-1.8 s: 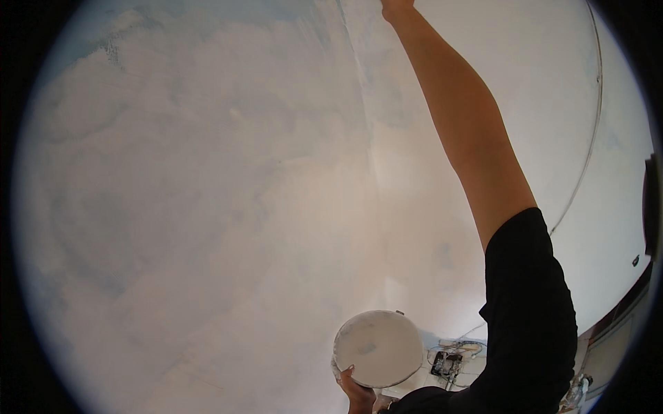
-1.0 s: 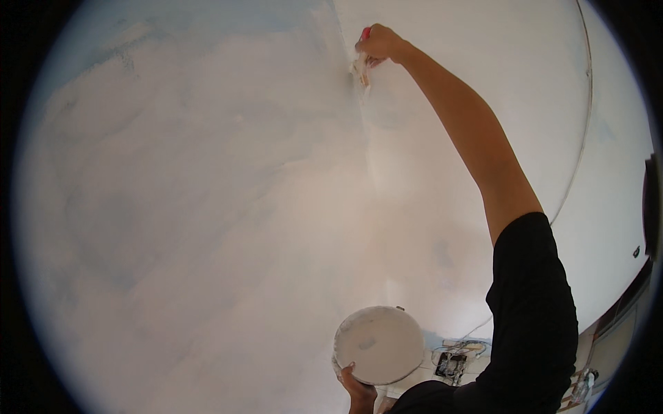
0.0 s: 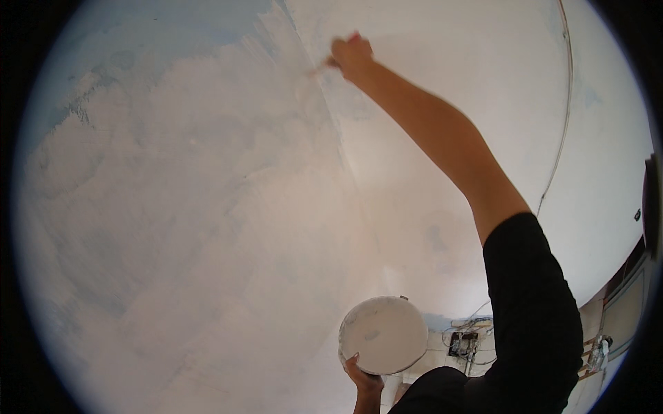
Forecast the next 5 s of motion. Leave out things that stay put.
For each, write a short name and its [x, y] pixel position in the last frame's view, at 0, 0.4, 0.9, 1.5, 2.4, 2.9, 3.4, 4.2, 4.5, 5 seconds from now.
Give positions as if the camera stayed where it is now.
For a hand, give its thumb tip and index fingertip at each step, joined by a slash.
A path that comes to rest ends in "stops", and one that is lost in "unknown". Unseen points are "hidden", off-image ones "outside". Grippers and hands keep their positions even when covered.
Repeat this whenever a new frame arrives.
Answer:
wide paintbrush with red-tipped handle: [324, 66] [306, 44] [291, 16] [353, 91] [348, 80] [386, 150] [411, 285] [401, 297] [401, 288] [408, 280]
left hand: [353, 357]/[359, 340] [352, 360]/[355, 343] [354, 354]/[360, 339] [356, 352]/[362, 336] [365, 355]/[365, 338] [363, 356]/[361, 342] [367, 355]/[360, 341] [362, 355]/[359, 342] [364, 355]/[356, 341] [368, 356]/[359, 342]
right hand: [334, 42]/[342, 46] [334, 37]/[331, 42] outside [365, 70]/[370, 75] [358, 47]/[367, 56] [403, 147]/[399, 149] [415, 269]/[413, 273] [398, 288]/[400, 287] [399, 275]/[403, 277] [405, 264]/[409, 267]

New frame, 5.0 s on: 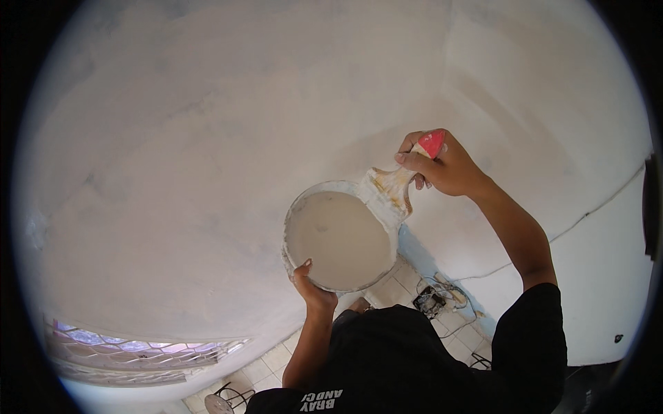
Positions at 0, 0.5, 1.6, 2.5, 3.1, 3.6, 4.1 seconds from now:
small white paint bucket: [340, 237] [345, 240] [344, 249] stops
wide paintbrush with red-tipped handle: [396, 183] [410, 179] outside outside outside [467, 71] hidden
right hand: [401, 158]/[406, 167] [416, 152]/[419, 162] outside outside outside [480, 58]/[479, 64] unknown

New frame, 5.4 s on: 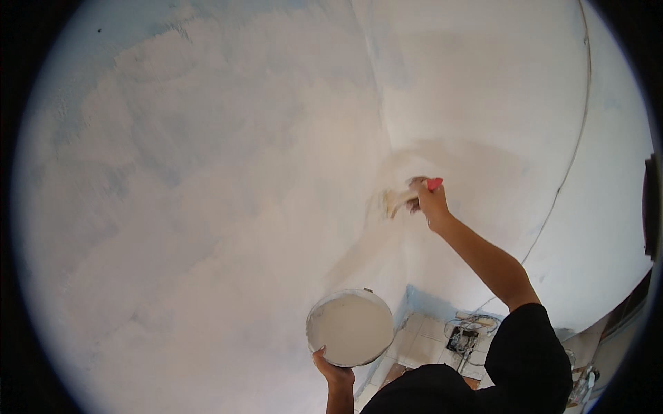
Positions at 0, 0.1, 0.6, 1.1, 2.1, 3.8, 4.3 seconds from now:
wide paintbrush with red-tipped handle: [399, 199] [387, 225] [364, 305] [372, 287] [382, 260] [351, 43] [361, 107]
right hand: [414, 183]/[409, 185] [398, 206]/[392, 208] [360, 302]/[360, 298] [372, 282]/[365, 276] [383, 234]/[379, 235] [374, 35]/[368, 31] [390, 97]/[384, 89]

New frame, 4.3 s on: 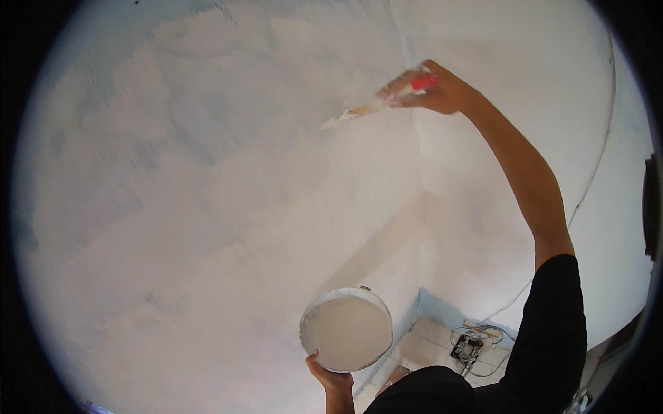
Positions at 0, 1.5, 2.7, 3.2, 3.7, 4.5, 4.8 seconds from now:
wide paintbrush with red-tipped handle: [368, 108] hidden [426, 159] [306, 27] [394, 144] [404, 206] [352, 303]
right hand: [399, 98]/[393, 89] outside [431, 144]/[430, 146] [353, 9]/[345, 19] [402, 128]/[401, 132] [417, 195]/[413, 192] [358, 279]/[355, 279]

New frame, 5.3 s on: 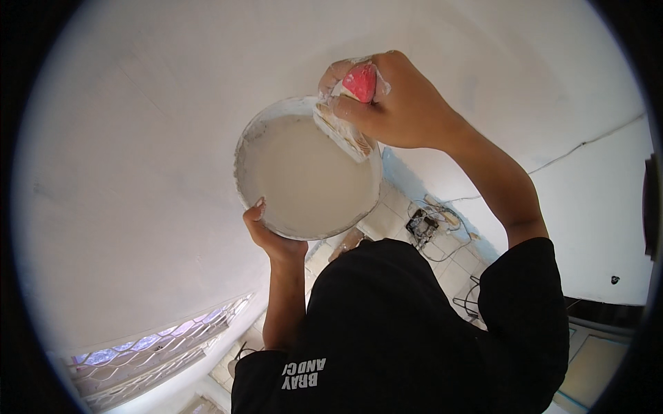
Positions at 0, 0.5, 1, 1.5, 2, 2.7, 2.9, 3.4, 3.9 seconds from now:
small white paint bucket: [308, 169] [308, 169] [311, 172] [312, 171] [309, 175] [308, 177] [306, 180] stops
wide paintbrush with red-tipped handle: [346, 122] [346, 107] [376, 67] [392, 74] outside hidden outside outside outside
right hand: [342, 106]/[346, 102] [347, 84]/[343, 79] [400, 32]/[389, 33] [415, 35]/[408, 35] outside unknown

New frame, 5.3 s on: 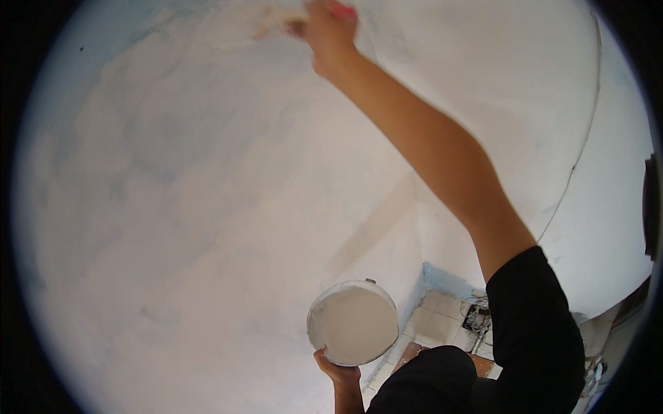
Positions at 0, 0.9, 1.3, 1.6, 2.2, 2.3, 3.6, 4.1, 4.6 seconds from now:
small white paint bucket: [352, 323] [355, 321] [355, 320] [356, 320] [352, 321] [351, 321] [288, 358] [214, 393] [232, 393]
wide paintbrush with red-tipped handle: [280, 19] [321, 119] [381, 236] [364, 302] [360, 283] [360, 279] [229, 290] hidden hidden
left hand: [324, 347]/[331, 327] [323, 345]/[331, 325] [323, 344]/[332, 325] [328, 345]/[333, 326] [333, 349]/[323, 332] [334, 349]/[321, 334] [250, 394]/[262, 370] outside/[181, 411] outside/[211, 405]
right hand: outside/[311, 4] [343, 114]/[345, 108] [400, 212]/[396, 212] [357, 299]/[359, 294] [365, 273]/[366, 271] [362, 271]/[364, 268] [212, 257]/[221, 254] unknown

